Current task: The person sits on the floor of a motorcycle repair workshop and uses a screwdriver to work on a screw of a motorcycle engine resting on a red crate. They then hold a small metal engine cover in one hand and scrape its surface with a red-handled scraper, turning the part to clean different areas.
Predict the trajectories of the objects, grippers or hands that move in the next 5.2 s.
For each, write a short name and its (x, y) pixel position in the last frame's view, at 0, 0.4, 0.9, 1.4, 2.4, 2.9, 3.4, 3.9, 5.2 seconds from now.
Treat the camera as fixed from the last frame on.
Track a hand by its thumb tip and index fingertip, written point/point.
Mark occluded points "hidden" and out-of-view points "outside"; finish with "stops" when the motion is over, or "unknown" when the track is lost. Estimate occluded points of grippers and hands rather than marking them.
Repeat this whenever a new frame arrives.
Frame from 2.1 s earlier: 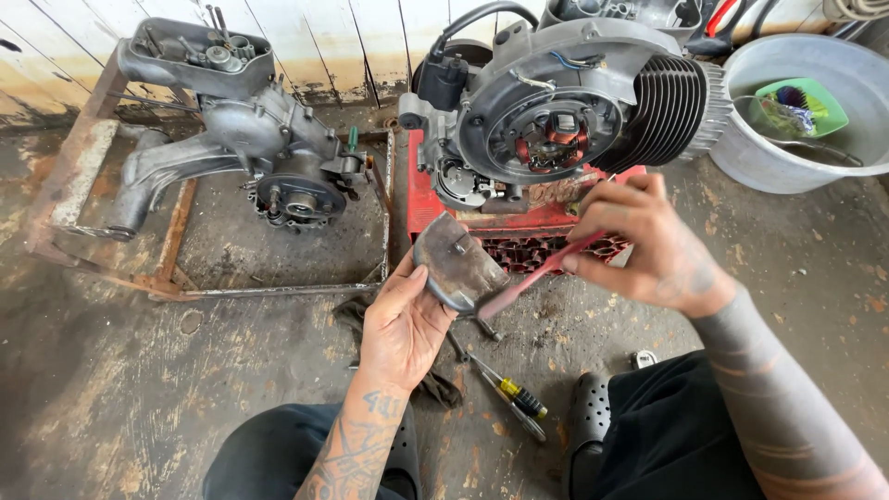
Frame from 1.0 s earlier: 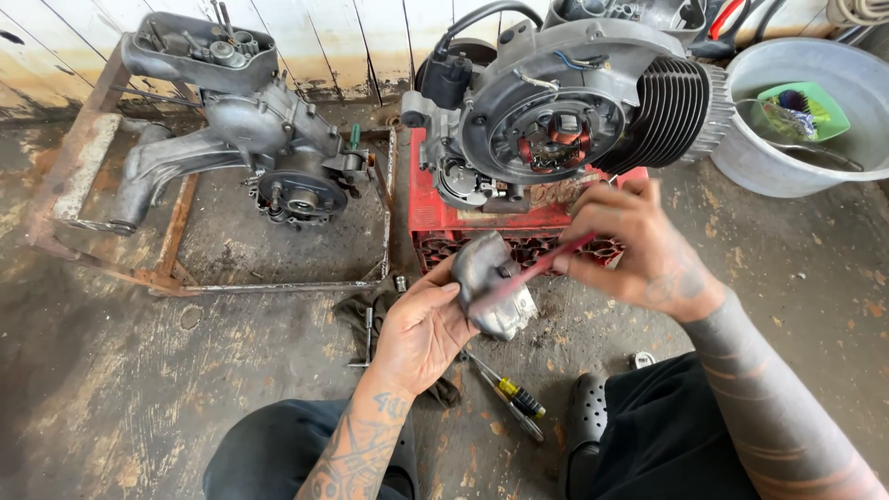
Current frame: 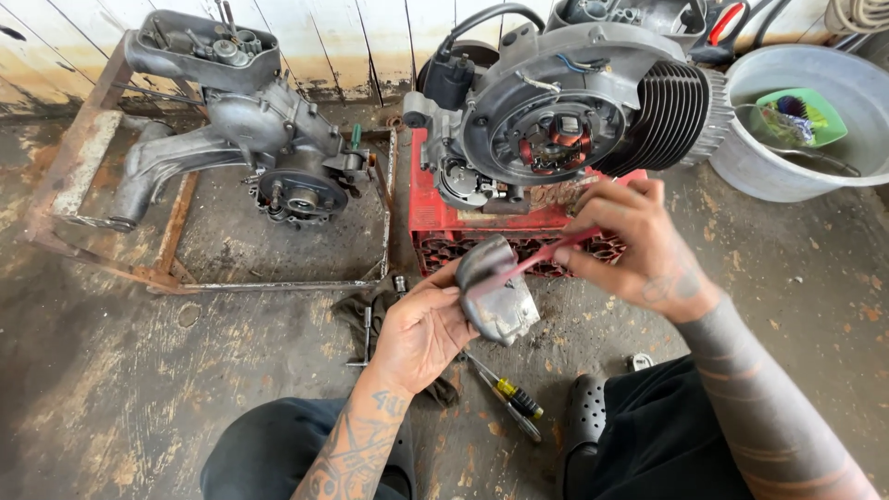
small metal engine cover: (497, 290) (489, 283) (487, 284) (491, 290) (505, 335) (506, 334) (507, 337) (502, 328) (489, 291)
red-handled scraper brush: (532, 261) (560, 227) (554, 232) (548, 247) (539, 296) (563, 268) (533, 303) (558, 258) (560, 239)
left hand: (452, 297)/(479, 260) (442, 289)/(466, 253) (438, 287)/(463, 251) (447, 286)/(473, 252) (473, 302)/(495, 293) (474, 300)/(497, 292) (481, 302)/(501, 293) (468, 299)/(489, 288) (445, 283)/(457, 272)
right hand: (556, 265)/(566, 251) (587, 231)/(603, 217) (575, 236)/(589, 228) (571, 247)/(584, 239) (543, 259)/(568, 259) (573, 227)/(602, 229) (531, 262)/(555, 261) (566, 216)/(593, 219) (572, 200)/(591, 216)

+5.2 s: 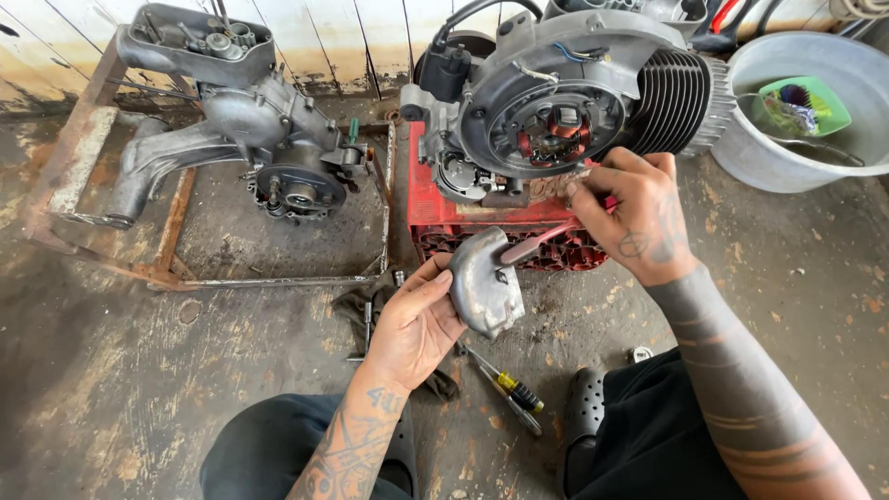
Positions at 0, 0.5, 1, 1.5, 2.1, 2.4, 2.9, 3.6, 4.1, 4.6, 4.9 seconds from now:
small metal engine cover: (486, 283) (488, 285) (490, 285) (492, 286) (492, 284) (494, 289) (503, 298) (489, 286) (471, 266) (465, 262) (464, 264)
red-handled scraper brush: (558, 231) (539, 250) (560, 218) (520, 264) (538, 240) (538, 243) (528, 271) (524, 267) (530, 257) (525, 273) (530, 274)
left hand: (442, 275)/(455, 264) (446, 272)/(458, 261) (449, 274)/(462, 261) (450, 274)/(465, 261) (449, 269)/(463, 257) (455, 271)/(468, 262) (469, 276)/(482, 268) (455, 271)/(468, 260) (421, 261)/(434, 246) (416, 259)/(428, 246) (415, 259)/(427, 247)
right hand: (571, 191)/(591, 208) (548, 206)/(570, 225) (577, 175)/(599, 202) (534, 215)/(558, 236) (554, 197)/(575, 208) (550, 197)/(576, 208) (533, 213)/(560, 226) (535, 209)/(559, 220) (542, 198)/(564, 220) (532, 216)/(550, 229) (536, 217)/(556, 230)

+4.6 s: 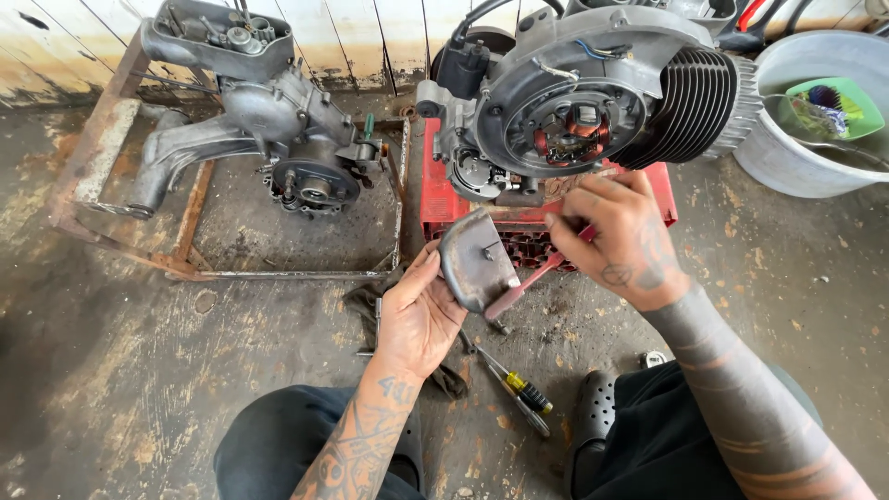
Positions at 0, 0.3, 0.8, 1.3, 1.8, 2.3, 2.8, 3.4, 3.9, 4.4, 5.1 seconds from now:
small metal engine cover: (478, 261) (477, 263) (480, 264) (472, 261) (472, 259) (484, 266) (511, 290) (523, 316) (524, 323) (515, 309) (502, 290)
red-handled scraper brush: (539, 274) (544, 274) (559, 238) (535, 281) (556, 251) (521, 296) (548, 261) (553, 272) (549, 289) (569, 248) (567, 236)
left hand: (429, 258)/(441, 244) (429, 257)/(440, 245) (430, 256)/(443, 243) (421, 253)/(439, 236) (423, 254)/(439, 237) (439, 262)/(453, 248) (470, 272)/(481, 262) (494, 283)/(512, 281) (494, 289)/(509, 285) (483, 279)/(501, 272) (472, 270)/(485, 254)
right hand: (547, 216)/(565, 229) (551, 217)/(571, 230) (579, 190)/(603, 202) (540, 218)/(569, 233) (574, 193)/(605, 211) (528, 227)/(555, 245) (558, 199)/(592, 218) (560, 212)/(585, 227) (550, 226)/(574, 241) (589, 192)/(612, 210) (596, 180)/(612, 202)

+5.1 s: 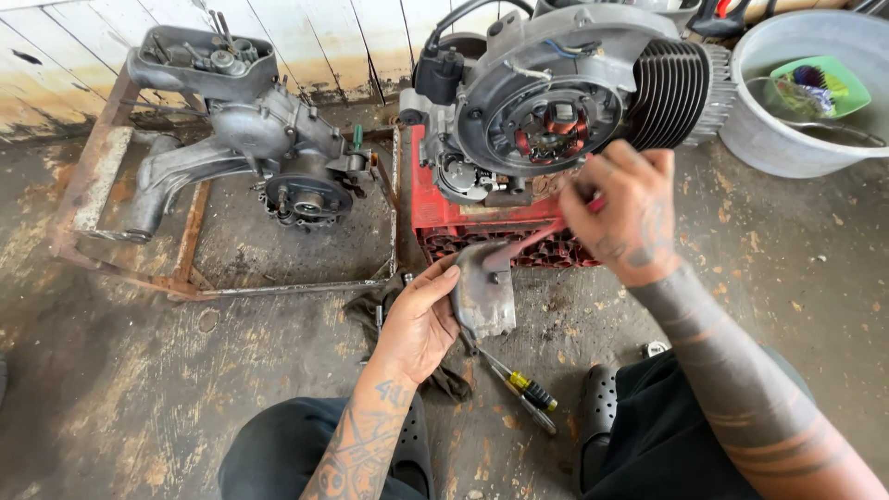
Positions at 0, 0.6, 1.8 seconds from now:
red-handled scraper brush: (542, 233) (537, 224) (504, 260)
right hand: (566, 177)/(583, 198) (555, 179)/(587, 193) (518, 208)/(537, 221)

